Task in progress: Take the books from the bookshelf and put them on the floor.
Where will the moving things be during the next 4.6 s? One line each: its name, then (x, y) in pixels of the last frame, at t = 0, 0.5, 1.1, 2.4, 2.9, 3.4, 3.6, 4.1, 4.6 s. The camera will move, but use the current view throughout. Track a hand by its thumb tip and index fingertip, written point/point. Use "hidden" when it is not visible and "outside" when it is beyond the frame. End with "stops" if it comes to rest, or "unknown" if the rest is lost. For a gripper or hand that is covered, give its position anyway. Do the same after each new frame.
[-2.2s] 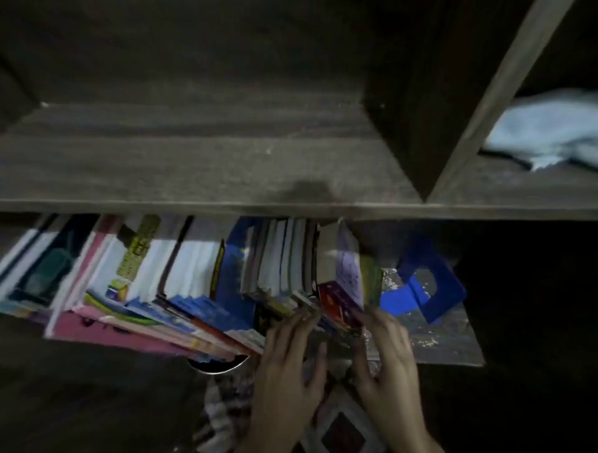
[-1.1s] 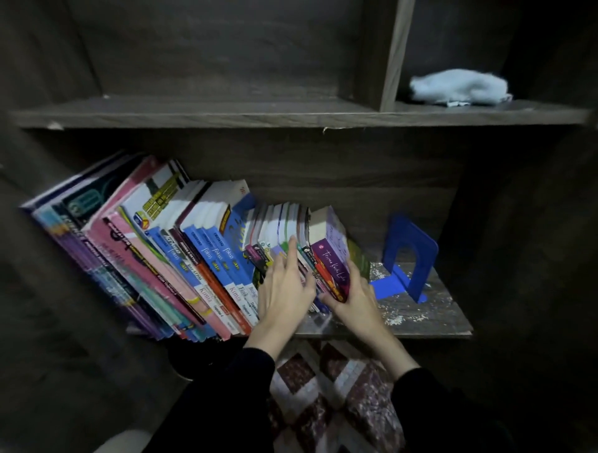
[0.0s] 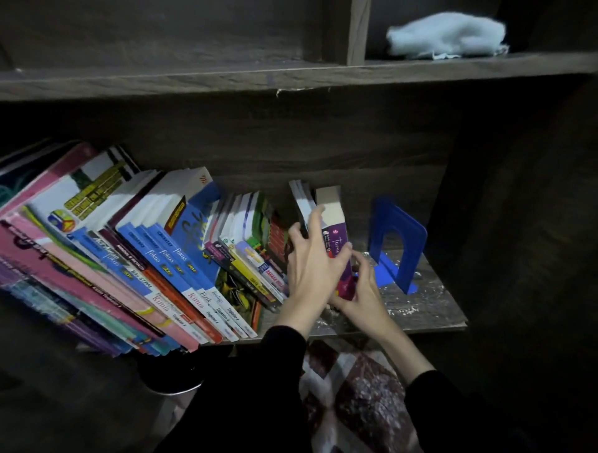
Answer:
bunch of books with lilac Terima Kasih Luka cover: (327, 241) (330, 242) (312, 296) (377, 445) (375, 441) (355, 438) stops
bunch of books with green Concise cover: (262, 248) (262, 248) (262, 248) (262, 248) (262, 248) (262, 248) (262, 248) (263, 241) (274, 245)
left hand: (349, 240)/(324, 204) (350, 241)/(325, 218) (293, 284)/(252, 252) (369, 441)/(350, 409) (374, 431)/(346, 400) (353, 387)/(351, 385) (297, 299)/(299, 279) (250, 275)/(221, 223) (287, 255)/(258, 219)
right hand: (319, 292)/(347, 247) (320, 304)/(350, 248) (352, 262)/(361, 219) (394, 451)/(385, 410) (385, 442)/(383, 414) (334, 377)/(335, 386) (300, 299)/(294, 292) (266, 294)/(272, 234) (285, 290)/(294, 230)

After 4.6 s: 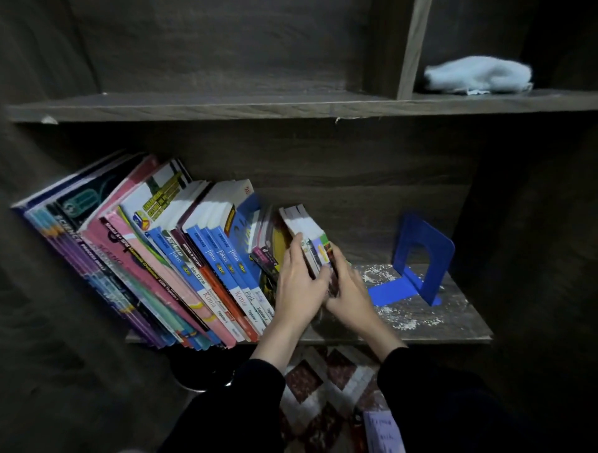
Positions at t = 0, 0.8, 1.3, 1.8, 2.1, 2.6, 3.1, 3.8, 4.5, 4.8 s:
bunch of books with green Concise cover: (313, 252) (341, 249) (357, 356) outside outside outside outside (376, 430) stops
bunch of books with yellow Cerita Hantu cover: (268, 248) (268, 248) (268, 248) (268, 248) (268, 248) (268, 248) (268, 248) (303, 276) (304, 267) (311, 265)
left hand: (327, 261)/(300, 228) (354, 255)/(341, 225) (319, 300)/(303, 272) (360, 420)/(369, 413) (372, 449)/(378, 416) (377, 449)/(374, 419) (377, 434)/(375, 428) (284, 272)/(267, 230) (294, 244)/(260, 235) (301, 243)/(284, 238)
right hand: (321, 294)/(331, 240) (339, 296)/(352, 259) (363, 321)/(371, 257) outside/(388, 398) outside/(404, 410) (413, 449)/(404, 405) (400, 434)/(404, 417) (317, 334)/(306, 297) (309, 328)/(313, 272) (304, 329)/(317, 274)

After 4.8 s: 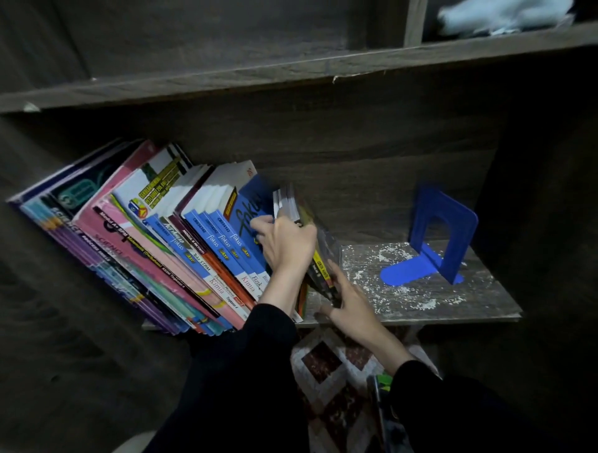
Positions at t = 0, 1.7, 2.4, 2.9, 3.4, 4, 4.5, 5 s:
bunch of books with yellow Cerita Hantu cover: (313, 245) (340, 440) (339, 428) (334, 428) stops
bunch of blue Fokus textbooks: (235, 234) (235, 234) (235, 234) (235, 234) (235, 234) (232, 243) (264, 229) (263, 227)
left hand: (306, 223)/(289, 220) (322, 448)/(327, 419) unknown
right hand: (315, 312)/(326, 255) outside/(346, 422) outside/(359, 411) (342, 411)/(341, 395) (286, 296)/(276, 282) (247, 299)/(262, 243) (273, 295)/(292, 241) (270, 296)/(280, 248)

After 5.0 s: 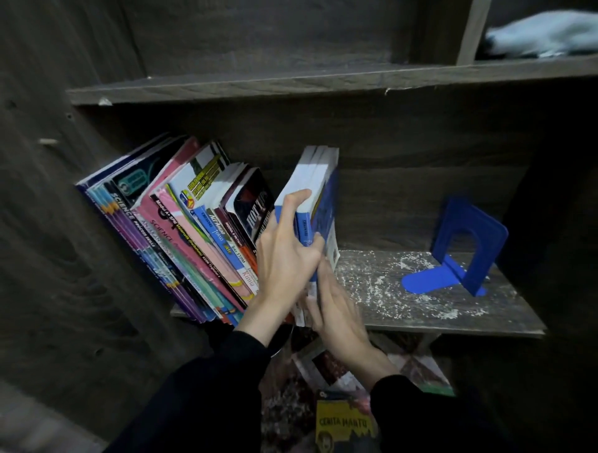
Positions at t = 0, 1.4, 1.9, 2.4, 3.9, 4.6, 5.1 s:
bunch of blue Fokus textbooks: (313, 224) (349, 448) (343, 445) (337, 415) stops
bunch of books with black Hot Tips cover: (238, 224) (238, 224) (238, 224) (238, 224) (254, 239) (264, 233) (348, 379)
left hand: (319, 234)/(310, 190) (323, 409)/(320, 383) (314, 409)/(314, 386) (336, 414)/(333, 408) (261, 218)/(237, 183) (279, 230)/(255, 196) (296, 267)/(262, 220)
right hand: (301, 292)/(315, 247) outside/(371, 419) outside/(377, 413) (365, 432)/(362, 414) (251, 282)/(267, 225) (274, 293)/(279, 248) (383, 328)/(398, 253)

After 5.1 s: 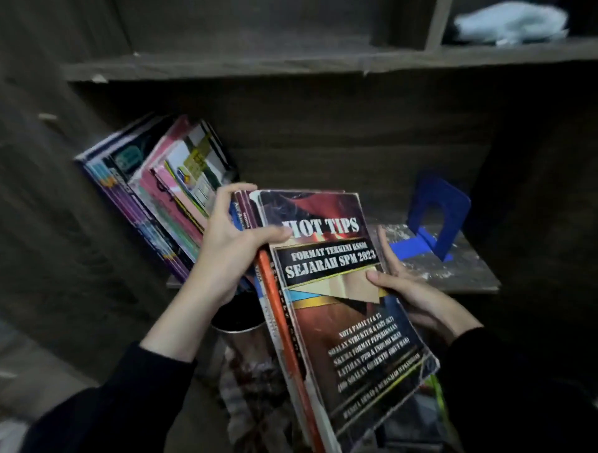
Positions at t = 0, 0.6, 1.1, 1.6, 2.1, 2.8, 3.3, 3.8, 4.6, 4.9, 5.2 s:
bunch of books with black Hot Tips cover: (332, 313) (410, 426) (419, 390) (414, 385) (416, 375) stops
bunch of pink textbooks: (187, 182) (187, 182) (187, 182) (187, 182) (187, 182) (197, 196) (225, 189) (226, 188) (287, 345) (336, 423) (349, 434)
left hand: (287, 231)/(257, 189) (373, 381)/(366, 349) (386, 362)/(384, 333) (387, 372)/(386, 356) (328, 305)/(323, 297) (187, 196)/(147, 157) (231, 173)/(206, 135) (229, 171)/(207, 136) (241, 269)/(215, 241) (270, 348)/(242, 302) (296, 368)/(282, 336)
right hand: (361, 282)/(376, 221) (430, 420)/(408, 371) (441, 390)/(430, 353) (423, 375)/(432, 351) (338, 305)/(324, 300) (184, 255)/(207, 193) (215, 248)/(237, 189) (222, 250)/(238, 188) (333, 307)/(340, 243) (384, 414)/(345, 351) (391, 452)/(360, 378)

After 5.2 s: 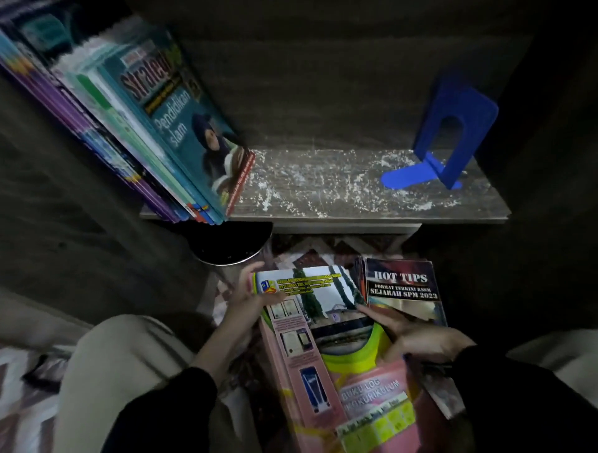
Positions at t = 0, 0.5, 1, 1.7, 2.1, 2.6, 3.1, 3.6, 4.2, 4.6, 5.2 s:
bunch of pink textbooks: (336, 360) (327, 310) (315, 302) (312, 295) (290, 289) stops
bunch of books with teal Strategi cover: (168, 131) (168, 131) (168, 131) (168, 131) (168, 131) (185, 137) (197, 140) (208, 141) (294, 229) (363, 332) (403, 314)
left hand: (285, 296)/(269, 266) (299, 261)/(289, 253) (291, 279)/(283, 267) (314, 317)/(297, 288) (309, 293)/(308, 300) (118, 101)/(52, 35) (142, 88)/(107, 36) (176, 78)/(148, 23) (200, 98)/(182, 40) (324, 260)/(315, 234) (382, 274)/(379, 247)
right hand: (378, 371)/(350, 305) (342, 321)/(356, 280) (332, 325)/(347, 291) (340, 323)/(345, 298) (317, 296)/(313, 291) (176, 141)/(159, 93) (164, 148)/(161, 77) (187, 171)/(183, 101) (291, 161)/(307, 117) (395, 318)/(376, 275) (430, 289)/(435, 261)

